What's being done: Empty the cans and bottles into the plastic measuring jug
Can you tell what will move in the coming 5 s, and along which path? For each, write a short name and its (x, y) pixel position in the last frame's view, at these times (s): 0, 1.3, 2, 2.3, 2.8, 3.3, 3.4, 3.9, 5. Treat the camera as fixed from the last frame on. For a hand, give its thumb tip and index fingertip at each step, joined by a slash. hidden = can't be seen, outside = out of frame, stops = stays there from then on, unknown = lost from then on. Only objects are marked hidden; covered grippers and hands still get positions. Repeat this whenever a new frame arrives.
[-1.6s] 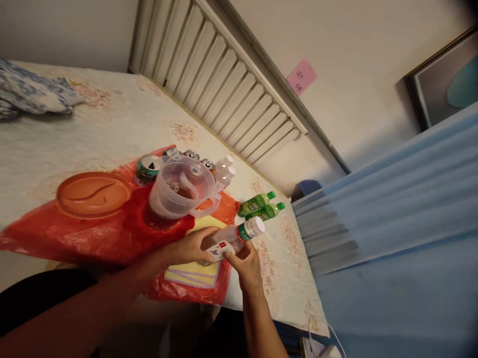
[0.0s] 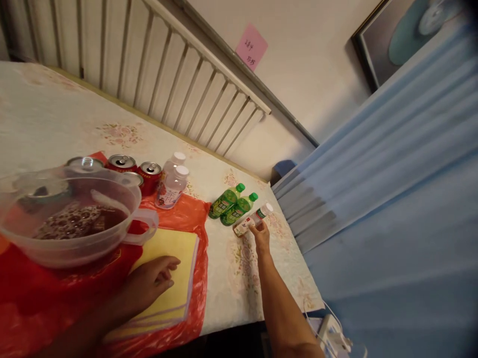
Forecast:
clear bottle with pink fruit label: (172, 188) (172, 188) (172, 188) (172, 188) (172, 188) (169, 187) (172, 191) (185, 257) (169, 286)
white bottle cap: (182, 171) (182, 171) (182, 171) (182, 171) (182, 171) (177, 174) (183, 179) (204, 232) hidden
left hand: (169, 279)/(179, 266) (169, 282)/(178, 268) (168, 282)/(177, 268) (167, 282)/(177, 269) (165, 286)/(178, 271) (160, 287)/(175, 269) (160, 284)/(175, 262) (172, 281)/(169, 238) (141, 336)/(166, 277)
right hand: (250, 225)/(253, 221) (239, 228)/(243, 225) (240, 229)/(243, 224) (240, 228)/(245, 225) (216, 215)/(218, 212) (170, 180)/(173, 169) (178, 183)/(179, 173) (192, 238)/(188, 231) unknown

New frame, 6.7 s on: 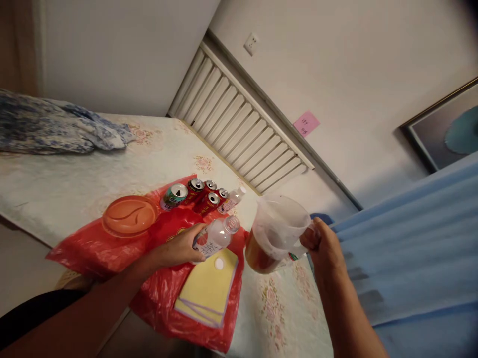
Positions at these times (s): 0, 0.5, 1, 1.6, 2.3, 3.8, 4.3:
clear bottle with pink fruit label: (216, 236) (213, 232) (213, 233) (214, 235) (213, 235) (213, 235) (228, 282)
clear plastic measuring jug: (273, 235) (272, 245) (270, 248) (270, 248) (271, 247) (264, 249) (241, 221)
left hand: (202, 257)/(211, 232) (201, 250)/(209, 226) (201, 250)/(209, 226) (202, 250)/(209, 226) (201, 250)/(209, 225) (201, 253)/(209, 229) (201, 310)/(225, 267)
right hand: (313, 217)/(319, 236) (304, 219)/(311, 239) (294, 216)/(306, 233) (291, 216)/(302, 232) (289, 216)/(299, 231) (291, 221)/(300, 239) (278, 217)/(282, 231)

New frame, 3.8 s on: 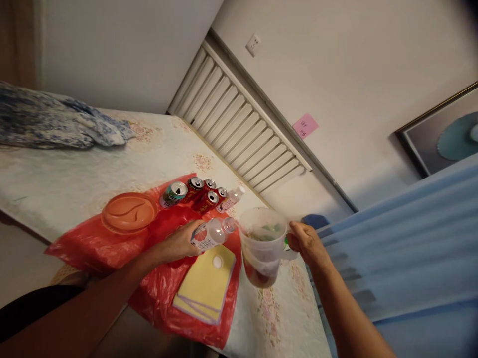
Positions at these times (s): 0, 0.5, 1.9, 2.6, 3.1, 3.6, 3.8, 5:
clear bottle with pink fruit label: (212, 234) (225, 279) (231, 292) (236, 274) (236, 274) (235, 275) (234, 276) (254, 282)
clear plastic measuring jug: (263, 247) (240, 220) (205, 216) stops
white bottle cap: (218, 262) hidden (231, 262) (268, 264) (263, 263) (261, 264) (261, 265) (280, 275)
left hand: (200, 250)/(208, 227) (199, 306)/(224, 265) (210, 315)/(231, 279) (218, 292)/(233, 266) (219, 290)/(236, 265) (218, 290)/(233, 267) (218, 291)/(233, 267) (223, 279)/(227, 264)
right hand: (289, 220)/(297, 238) (276, 216)/(280, 230) (227, 266)/(230, 259) (263, 273)/(261, 258) (259, 268)/(253, 256) (254, 270)/(252, 260) (253, 269)/(252, 261) (249, 292)/(255, 280)

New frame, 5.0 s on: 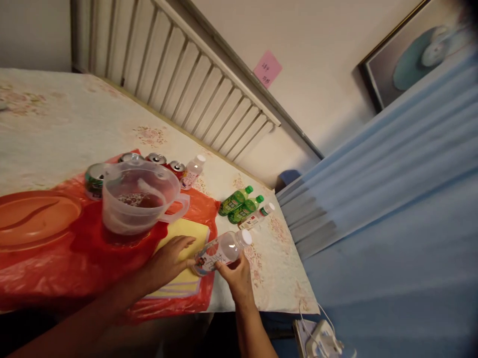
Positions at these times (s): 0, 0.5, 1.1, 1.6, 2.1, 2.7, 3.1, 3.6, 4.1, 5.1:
clear bottle with pink fruit label: (222, 252) (272, 261) (282, 252) (276, 231) (270, 227) stops
white bottle cap: (246, 238) (289, 254) (293, 244) (283, 223) (277, 217) stops
left hand: (191, 257)/(195, 241) (182, 254)/(184, 251) (176, 256)/(180, 249) (174, 257)/(178, 249) (174, 257)/(178, 249) (174, 257)/(178, 249) (173, 256)/(177, 248) (173, 257)/(177, 248) (173, 256)/(176, 248) (173, 257)/(179, 251)
right hand: (217, 262)/(223, 249) (264, 264)/(266, 259) (271, 253)/(273, 250) (267, 233)/(268, 229) (257, 234)/(260, 231) (254, 233)/(257, 232) stops

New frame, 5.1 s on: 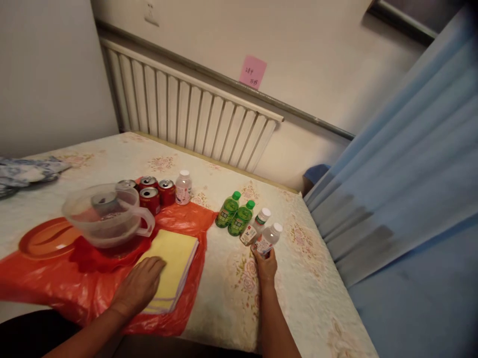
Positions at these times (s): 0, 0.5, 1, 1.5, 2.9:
clear bottle with yellow fruit label: (183, 188) (183, 188) (183, 188) (180, 192) (144, 312)
white bottle cap: (184, 173) (184, 173) (184, 173) (180, 177) (145, 293)
left hand: (157, 272)/(166, 265) (155, 273)/(165, 271) (154, 277)/(167, 271) (154, 281)/(171, 270) (125, 349)/(147, 295)
right hand: (255, 248)/(263, 247) (264, 257)/(272, 254) (207, 216)/(206, 214) (178, 181)/(177, 174) (141, 298)/(139, 286)

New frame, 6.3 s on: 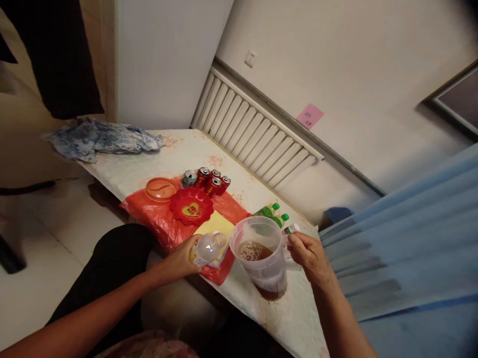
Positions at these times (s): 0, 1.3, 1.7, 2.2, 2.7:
right hand: (288, 234)/(293, 252) (280, 240)/(291, 256) (278, 240)/(291, 255) (276, 239)/(292, 254) (273, 237)/(290, 252)

